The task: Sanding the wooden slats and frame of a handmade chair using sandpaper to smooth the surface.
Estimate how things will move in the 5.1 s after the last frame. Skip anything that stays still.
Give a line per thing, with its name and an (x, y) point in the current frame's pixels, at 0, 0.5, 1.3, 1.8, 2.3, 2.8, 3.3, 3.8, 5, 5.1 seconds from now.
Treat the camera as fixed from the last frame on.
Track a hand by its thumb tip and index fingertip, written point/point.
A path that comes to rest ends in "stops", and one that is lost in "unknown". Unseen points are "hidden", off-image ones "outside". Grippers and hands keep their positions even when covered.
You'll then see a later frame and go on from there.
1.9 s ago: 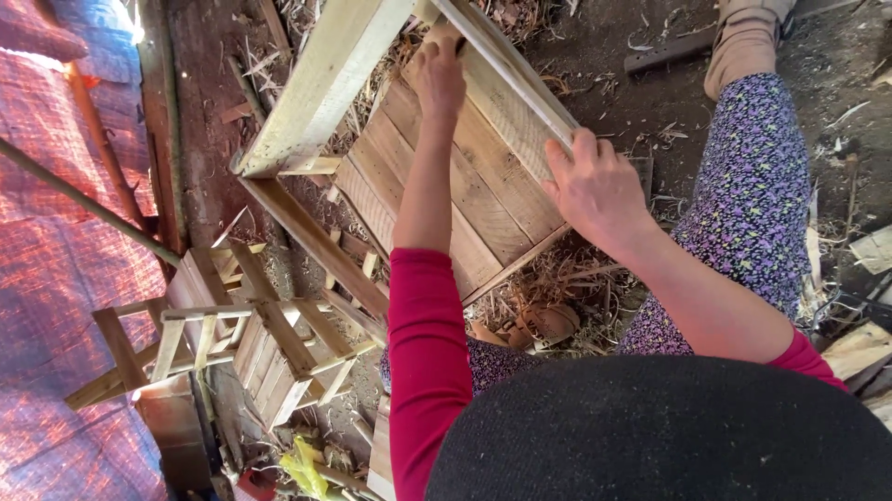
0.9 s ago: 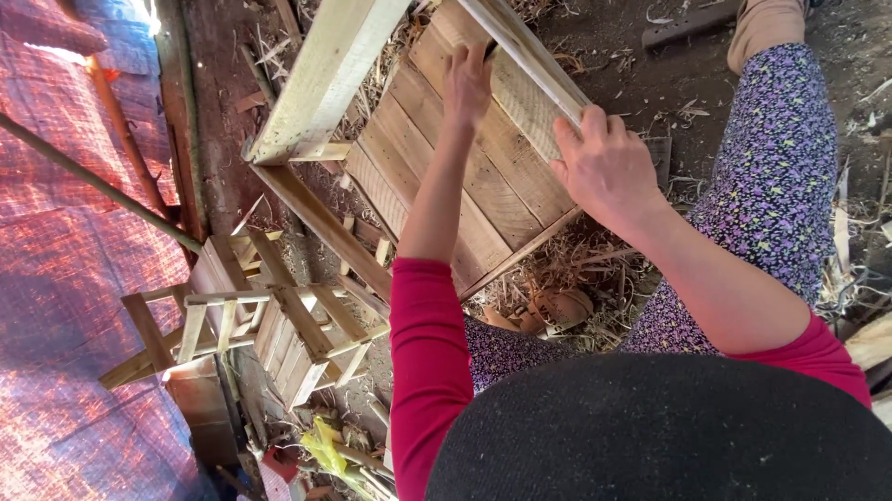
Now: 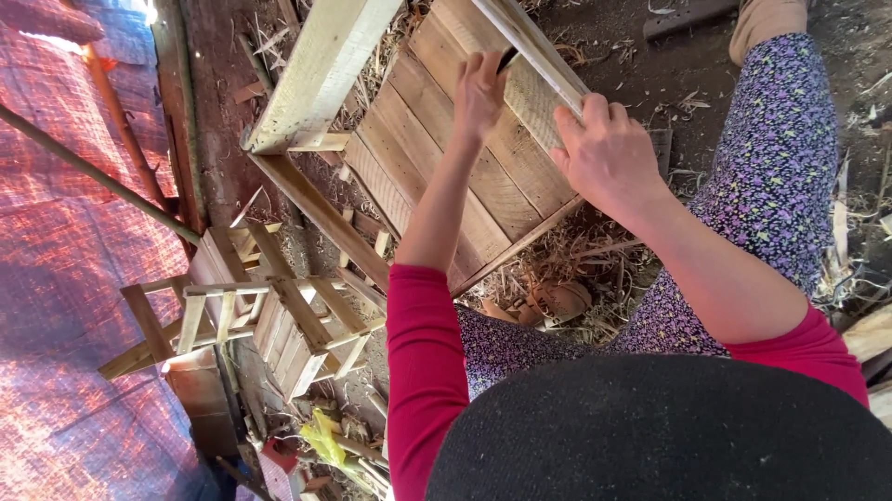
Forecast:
dark brown sandpaper piece: (505, 60) (537, 114) (594, 161) (502, 218) (432, 261) (426, 259) (429, 251) (426, 240) (390, 204) (400, 215)
left hand: (510, 60)/(509, 53) (537, 120)/(543, 102) (593, 172)/(584, 158) (521, 233)/(482, 208) (438, 268)/(437, 260) (431, 272)/(431, 264) (402, 308)/(399, 303) (389, 295)/(363, 289) (387, 300)/(375, 286) (388, 301)/(373, 287)
right hand: (561, 140)/(566, 100) (558, 121)/(558, 82) (575, 109)/(576, 73) (580, 150)/(575, 124) (446, 279)/(427, 254) (458, 274)/(419, 242) (447, 259)/(427, 238) (448, 250)/(424, 230) (412, 218)/(407, 212) (423, 228)/(414, 220)

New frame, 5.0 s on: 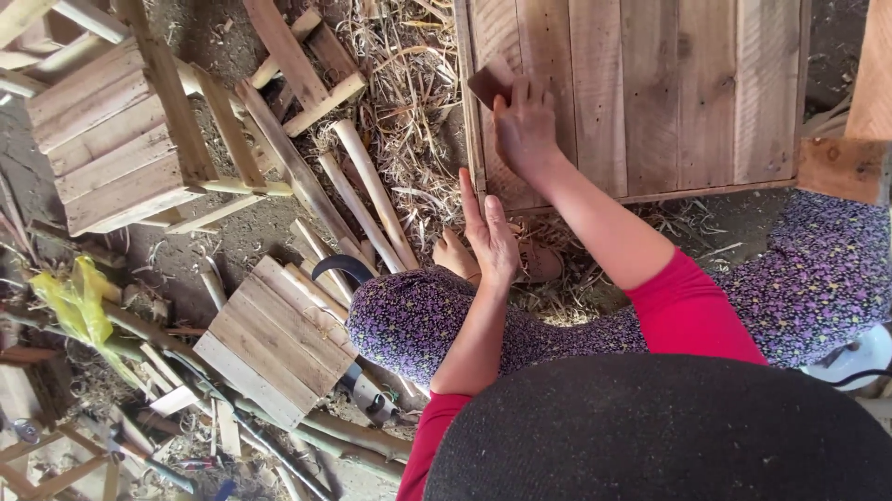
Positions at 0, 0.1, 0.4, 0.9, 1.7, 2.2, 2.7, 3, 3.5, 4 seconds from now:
dark brown sandpaper piece: (493, 85) (495, 106) (491, 101) outside (548, 151) (598, 89) (598, 95) (661, 135) (646, 86) (658, 172)
left hand: (490, 198)/(459, 173) (494, 200)/(460, 174) (495, 203)/(460, 174) (498, 196)/(464, 169) (486, 196)/(459, 164) (489, 190)/(464, 164) (490, 182)/(461, 160) (499, 172)/(468, 151) (496, 177)/(464, 154) (494, 162)/(466, 141)
right hand: (510, 118)/(508, 108) (513, 137)/(510, 122) (508, 124)/(509, 118) (488, 4)/outside (555, 173)/(554, 164) (591, 124)/(598, 106) (598, 125)/(604, 114) (650, 161)/(656, 143) (638, 118)/(639, 104) (642, 197)/(658, 173)

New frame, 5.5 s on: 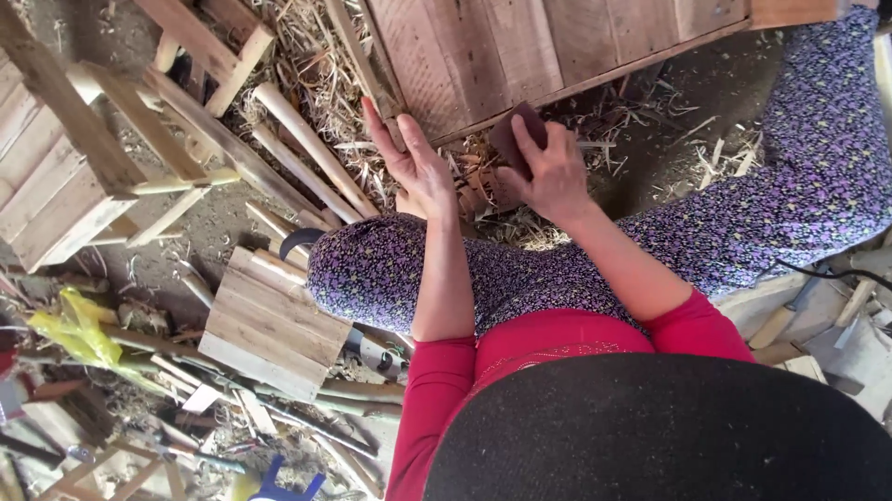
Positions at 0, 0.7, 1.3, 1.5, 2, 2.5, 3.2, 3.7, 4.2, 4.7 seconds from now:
dark brown sandpaper piece: (517, 136) (451, 153) (511, 135) (573, 114) (546, 131) (629, 63) (636, 16) (638, 15) (632, 16) (599, 66)
left hand: (402, 110)/(366, 92) (394, 138)/(365, 106) (390, 132)/(363, 104) (393, 138)/(364, 111) (400, 137)/(365, 114) (398, 141)/(359, 121) (394, 138)/(354, 122) (392, 140)/(351, 122) (395, 142)/(353, 122) (403, 137)/(355, 122)
right hand: (504, 162)/(517, 112) (454, 175)/(451, 135) (501, 157)/(512, 111) (554, 131)/(572, 87) (537, 148)/(551, 109) (610, 84)/(619, 65) (623, 46)/(630, 19) (621, 49)/(628, 25) (618, 46)/(626, 27) (585, 97)/(595, 68)

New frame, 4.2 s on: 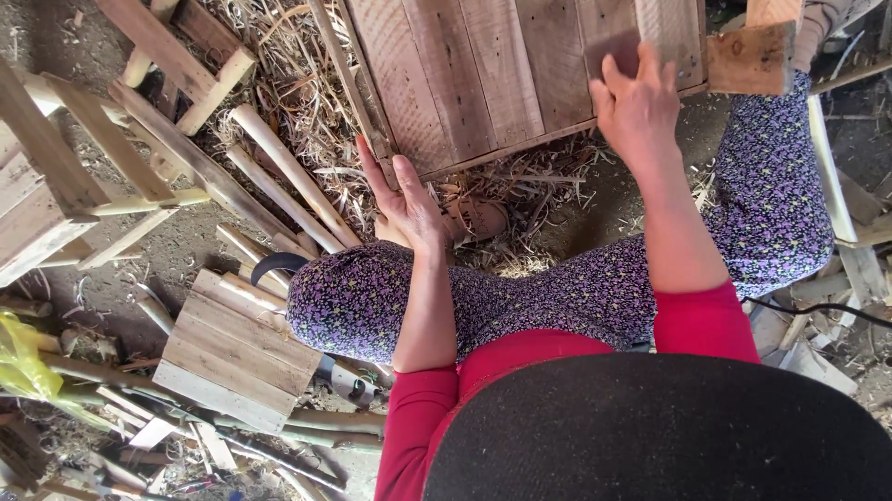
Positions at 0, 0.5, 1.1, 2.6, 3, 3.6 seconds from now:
dark brown sandpaper piece: (613, 58) (586, 101) (624, 146) (600, 121) (587, 115) (570, 113)
brown sandal: (471, 221) (471, 221) (471, 221) (479, 172) (515, 193) (308, 129)
left hand: (397, 161)/(355, 140) (405, 156)/(357, 140) (404, 138)/(330, 153) (469, 156)/(447, 166) (502, 191)/(497, 195) (319, 147)/(324, 144)
right hand: (602, 84)/(608, 68) (573, 128)/(583, 102) (612, 156)/(630, 132) (591, 125)/(604, 106) (579, 124)/(595, 99) (564, 126)/(578, 103)

